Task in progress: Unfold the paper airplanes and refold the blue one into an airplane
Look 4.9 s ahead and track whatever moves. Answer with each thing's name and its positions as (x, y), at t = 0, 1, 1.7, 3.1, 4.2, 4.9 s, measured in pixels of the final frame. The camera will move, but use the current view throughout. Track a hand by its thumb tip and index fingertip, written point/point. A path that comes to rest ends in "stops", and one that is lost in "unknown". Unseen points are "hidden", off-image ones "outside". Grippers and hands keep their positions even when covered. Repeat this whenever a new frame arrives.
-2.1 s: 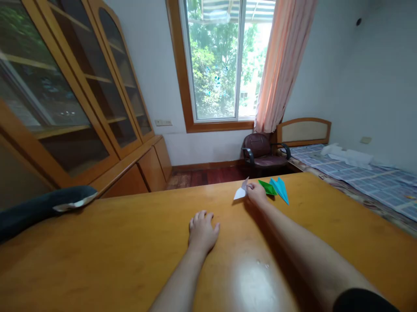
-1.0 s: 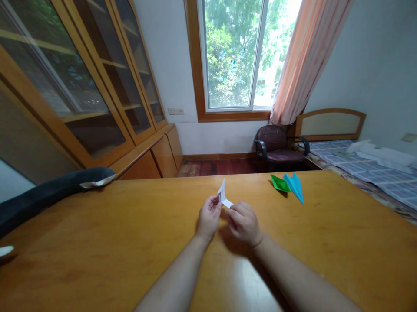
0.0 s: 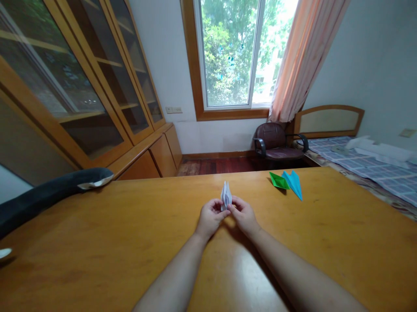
white origami paper: (226, 197) (226, 201) (227, 207) stops
left hand: (232, 211)/(224, 206) (228, 209)/(223, 203) (225, 205)/(225, 204) stops
right hand: (227, 205)/(223, 201) (229, 207)/(228, 199) (230, 211)/(229, 212) (228, 206)/(228, 209) (227, 204)/(225, 205) (226, 208)/(229, 207)

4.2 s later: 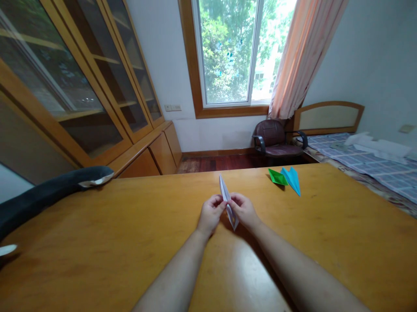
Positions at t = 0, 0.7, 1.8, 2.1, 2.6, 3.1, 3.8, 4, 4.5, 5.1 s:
white origami paper: (228, 204) (226, 205) (219, 201) (210, 194) (217, 198) (226, 203) stops
left hand: (229, 201)/(228, 202) (227, 200)/(225, 202) (222, 200)/(214, 189) (214, 196)/(204, 191) (218, 195)/(208, 192) (227, 200)/(223, 197) (232, 210)/(226, 197) (232, 210)/(226, 198) (231, 204)/(224, 196) (231, 204)/(223, 201)
right hand: (227, 200)/(225, 201) (226, 203)/(228, 203) (227, 201)/(230, 200) (221, 209)/(222, 207) (224, 206)/(227, 203) (226, 204)/(226, 194) (228, 206)/(226, 198) (228, 206)/(226, 199) (228, 203)/(230, 198) (228, 201)/(230, 200)

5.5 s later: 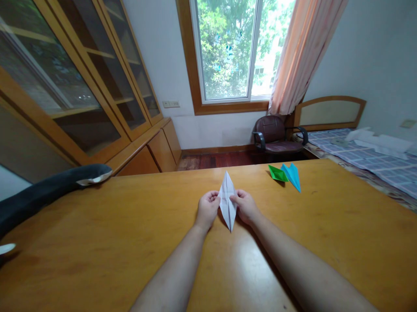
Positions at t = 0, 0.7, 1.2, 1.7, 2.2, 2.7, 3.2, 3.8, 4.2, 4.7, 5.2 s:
left hand: (225, 196)/(222, 195) (229, 202)/(223, 195) (230, 203)/(226, 197) (226, 198)/(218, 195) (223, 201)/(221, 198) (224, 200)/(223, 200) (225, 197)/(225, 193) (235, 212)/(222, 183) (222, 199)/(219, 184) (219, 193)/(218, 196) (215, 190)/(217, 190)
right hand: (229, 197)/(232, 198) (226, 202)/(233, 199) (226, 206)/(227, 198) (229, 196)/(233, 191) (232, 199)/(233, 197) (230, 201)/(231, 200) (230, 200)/(228, 192) (232, 195)/(231, 190) (233, 194)/(232, 189) (229, 197)/(227, 195) (228, 195)/(234, 193)

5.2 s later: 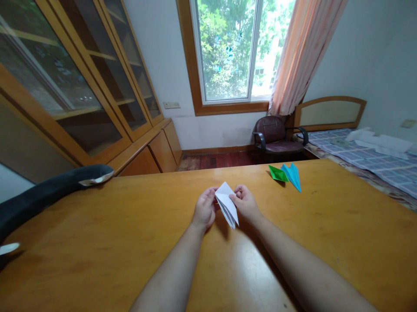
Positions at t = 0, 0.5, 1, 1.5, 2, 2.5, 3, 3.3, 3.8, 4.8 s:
left hand: (216, 190)/(218, 190) (224, 197)/(223, 195) (220, 192)/(224, 193) (221, 192)/(218, 191) (231, 205)/(226, 189) (222, 196)/(225, 202) (226, 200)/(218, 184) (221, 199)/(222, 190) (219, 195)/(222, 198) (208, 192)/(211, 197)
right hand: (229, 195)/(234, 193) (225, 198)/(225, 200) (226, 199)/(224, 197) (232, 193)/(227, 201) (227, 199)/(222, 195) (238, 194)/(235, 192) (231, 191)/(229, 190) (234, 189)/(232, 192) (237, 191)/(240, 195) (243, 186)/(242, 191)

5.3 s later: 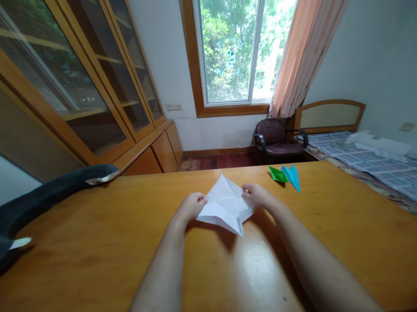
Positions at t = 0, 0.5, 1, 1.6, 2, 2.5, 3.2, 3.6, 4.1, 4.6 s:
white origami paper: (225, 205) (221, 206) (225, 214) (226, 216) (225, 218) (229, 217) (228, 218) (224, 218) (221, 212) (154, 171)
left hand: (207, 201)/(207, 205) (207, 203)/(205, 194) (225, 212)/(227, 211) (231, 221)/(225, 204) (224, 234)/(221, 211) (227, 227)/(224, 215) (232, 203)/(223, 191) (211, 226)/(209, 212) (201, 208)/(203, 208) (134, 175)/(134, 179)
right hand: (245, 195)/(242, 196) (234, 198)/(230, 193) (230, 208)/(230, 212) (232, 216)/(230, 201) (233, 212)/(233, 196) unknown

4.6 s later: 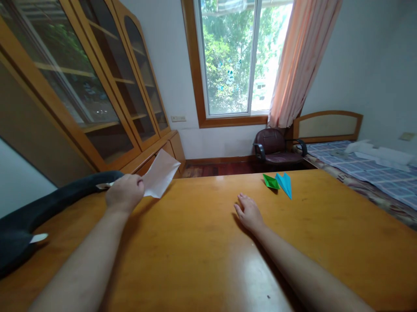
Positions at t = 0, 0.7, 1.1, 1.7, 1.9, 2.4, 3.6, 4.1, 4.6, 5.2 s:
white origami paper: (156, 176) (156, 204) (153, 208) (149, 210) stops
green origami paper: (271, 183) (271, 183) (271, 183) (262, 180) (225, 189) (215, 197) (213, 200) (215, 201) (216, 198) (219, 195)
left hand: (140, 180)/(139, 183) (163, 213)/(160, 211) (172, 206)/(163, 199) (191, 191)/(190, 186) (201, 190)/(201, 187) (210, 194)/(212, 190) (216, 204)/(215, 194) (216, 206)/(217, 197) (218, 204)/(214, 193) (218, 202)/(218, 193)
right hand: (236, 205)/(237, 197) (236, 207)/(236, 199) (244, 203)/(243, 195) (268, 187)/(265, 190) (235, 195)/(232, 198) (223, 198)/(224, 191) (219, 201)/(214, 197) (220, 206)/(213, 198) (219, 203)/(217, 194) (225, 202)/(221, 189)

